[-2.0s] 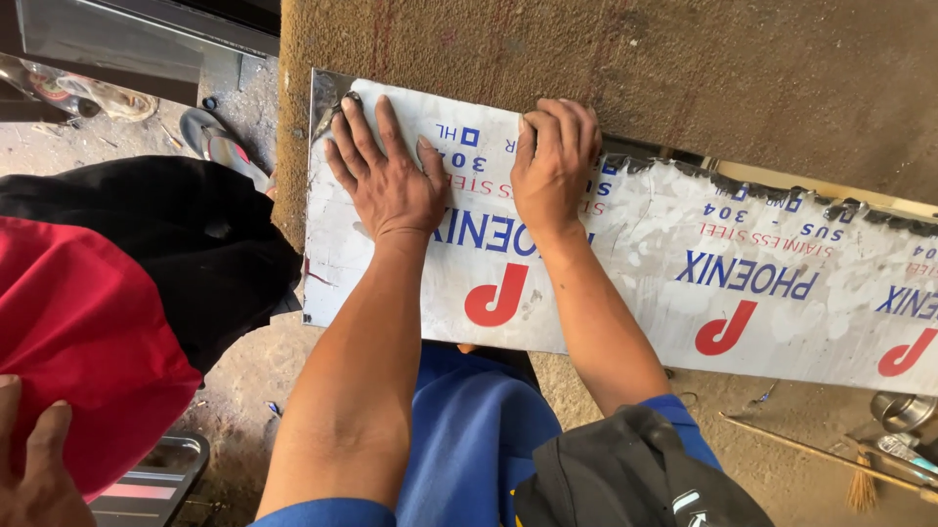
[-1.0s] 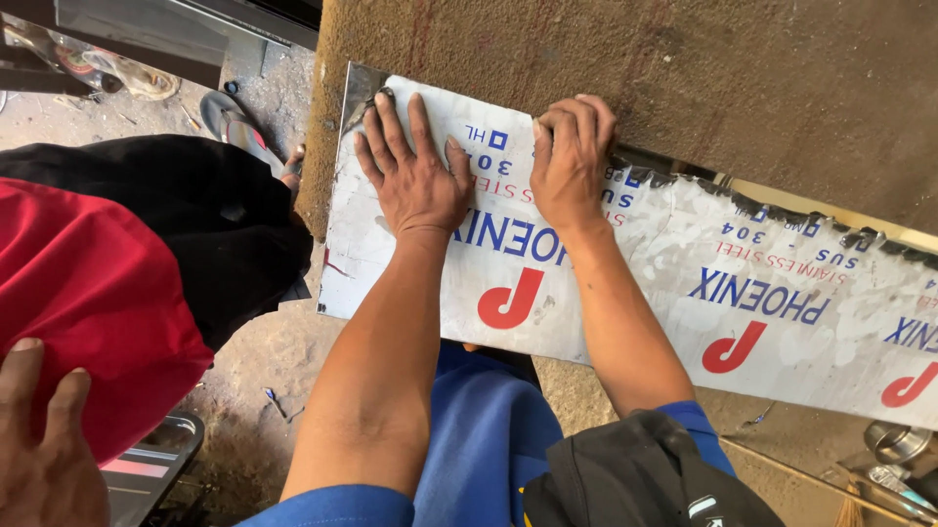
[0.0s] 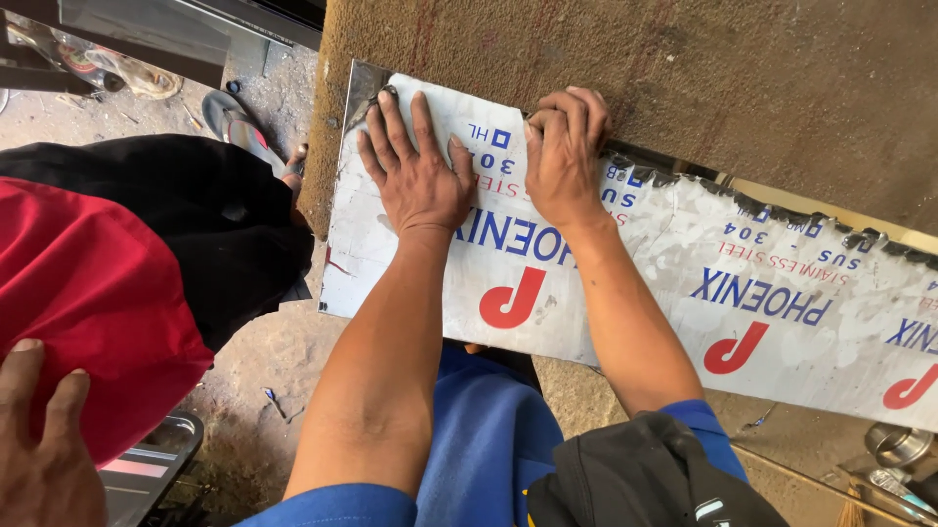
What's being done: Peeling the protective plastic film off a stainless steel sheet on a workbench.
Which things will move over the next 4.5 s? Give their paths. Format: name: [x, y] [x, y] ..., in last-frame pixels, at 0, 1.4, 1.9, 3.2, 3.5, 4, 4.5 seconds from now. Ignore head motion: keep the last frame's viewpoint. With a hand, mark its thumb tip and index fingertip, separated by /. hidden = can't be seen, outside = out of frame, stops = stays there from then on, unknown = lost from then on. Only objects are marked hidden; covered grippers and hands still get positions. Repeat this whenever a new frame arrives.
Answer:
white printed protective film: [624, 265] [614, 260] [628, 261] [616, 255] [613, 256] [608, 250] [622, 249]
left hand: [459, 141]/[416, 93] [458, 140]/[415, 92] [457, 141]/[417, 94] [399, 127]/[361, 97] [384, 103]/[370, 115] [456, 121]/[453, 120] [510, 105]/[486, 120]
right hand: [531, 126]/[537, 127] [508, 113]/[513, 115] [503, 126]/[509, 110] [634, 10]/outside stops

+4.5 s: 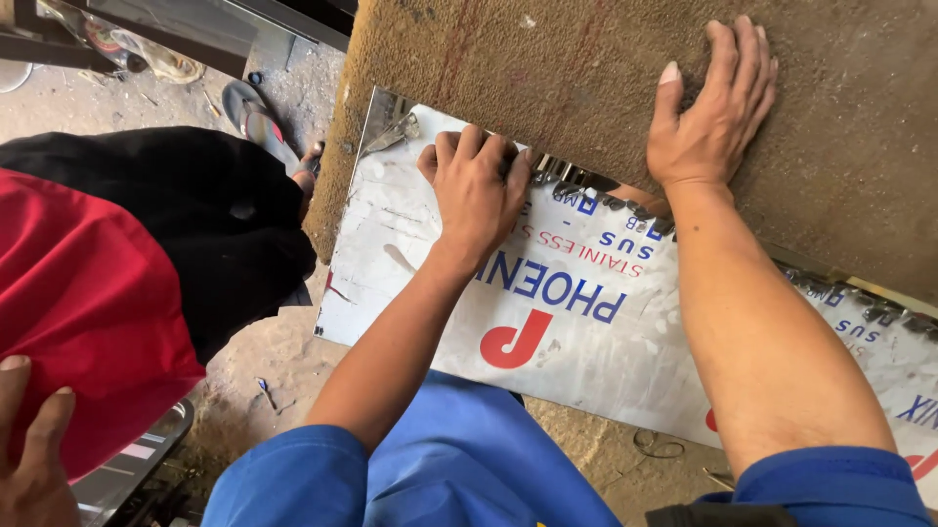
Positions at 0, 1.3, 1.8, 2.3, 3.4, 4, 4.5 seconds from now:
white printed protective film: [633, 312] [643, 321] [643, 329] [641, 334] [641, 329] [643, 330] [651, 322]
left hand: [531, 150]/[505, 161] [553, 155]/[563, 149] [542, 143]/[542, 142] [518, 149]/[510, 154] [525, 152]/[512, 157] [523, 165]/[528, 146] [527, 179]/[507, 193]

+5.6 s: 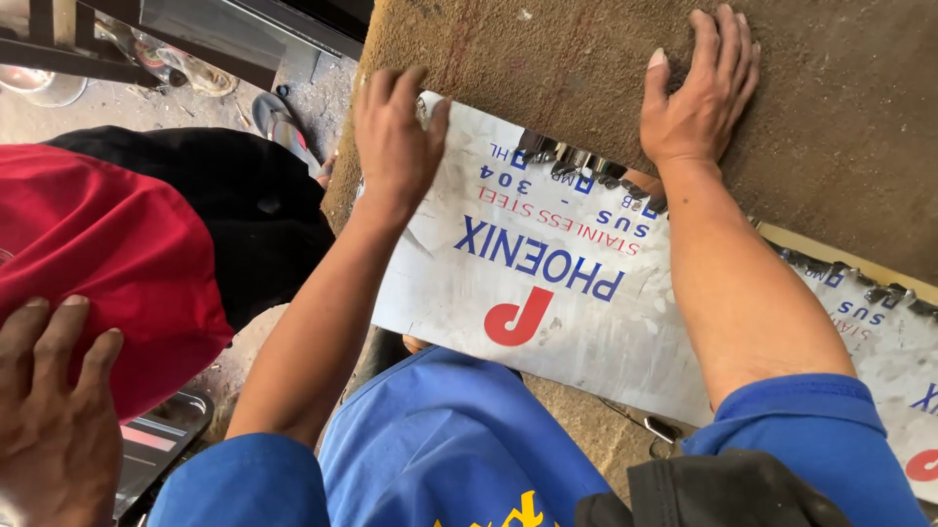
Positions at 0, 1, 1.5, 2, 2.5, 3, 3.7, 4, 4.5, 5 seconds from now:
left hand: [447, 99]/[431, 72] [522, 129]/[506, 129] [521, 127]/[511, 126] [524, 127]/[509, 133] [521, 127]/[509, 127] [521, 131]/[507, 135] [527, 127]/[510, 133] [521, 130]/[508, 129] [518, 129]/[508, 130] [414, 101]/[405, 86]

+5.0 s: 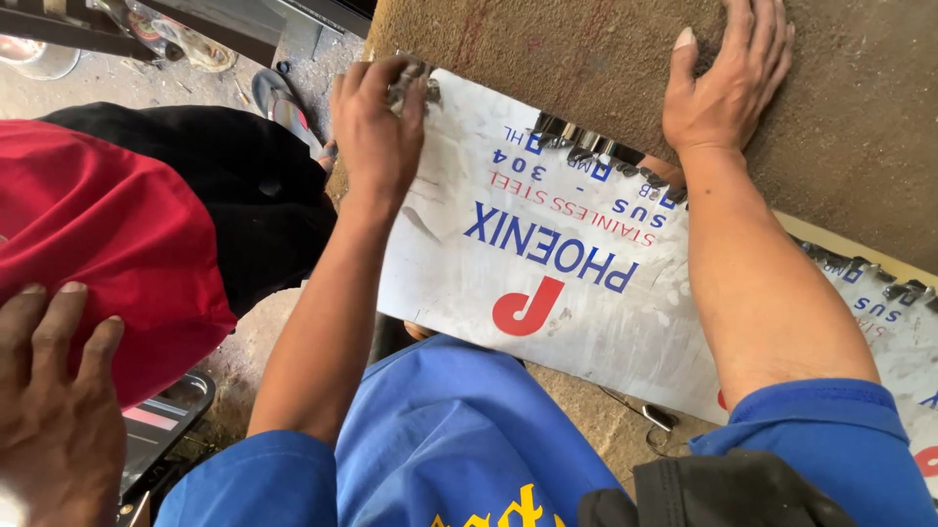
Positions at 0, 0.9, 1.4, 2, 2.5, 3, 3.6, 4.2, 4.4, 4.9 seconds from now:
left hand: [426, 85]/[418, 69] [429, 114]/[419, 109] [428, 94]/[436, 105] [426, 94]/[437, 104] [413, 95]/[425, 104] [446, 64]/[448, 82] [429, 88]/[423, 94] [429, 67]/[445, 94] [412, 92]/[427, 100] [437, 93]/[426, 90]

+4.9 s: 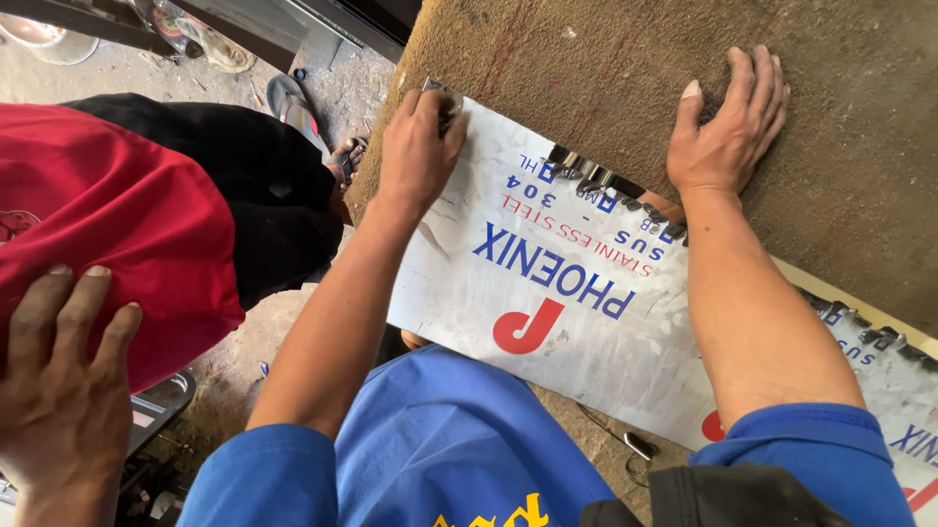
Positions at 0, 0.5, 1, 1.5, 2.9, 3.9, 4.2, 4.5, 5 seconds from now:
left hand: [460, 112]/[450, 108] [462, 98]/[453, 105] [470, 110]/[457, 97] [465, 106]/[459, 109] [472, 118]/[481, 120] [474, 116]/[472, 110] [468, 118]/[471, 121] [483, 114]/[490, 135] [469, 118]/[471, 119]

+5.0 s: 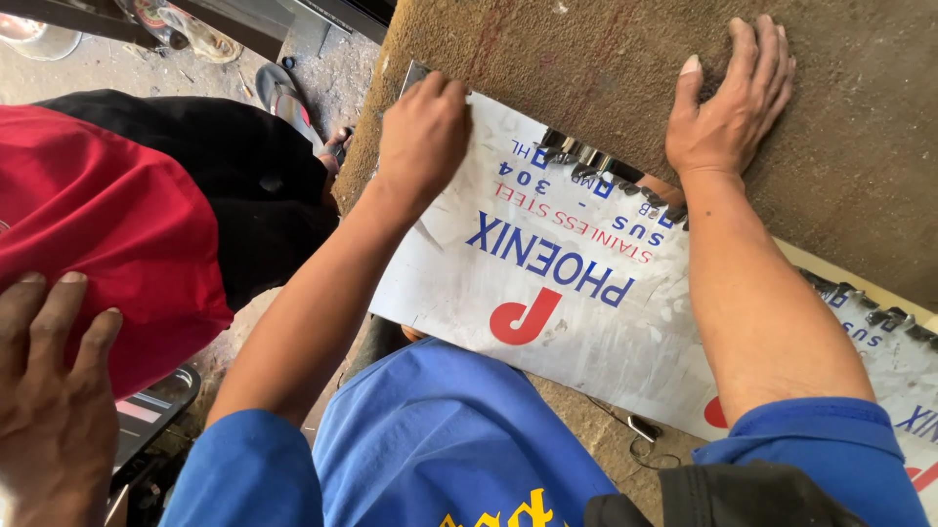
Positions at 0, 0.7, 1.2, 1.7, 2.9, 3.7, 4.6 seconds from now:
left hand: [457, 101]/[460, 103] [471, 84]/[474, 121] [461, 99]/[456, 108] [477, 98]/[463, 99] [445, 121]/[460, 109] [485, 118]/[481, 99] [480, 94]/[479, 99]

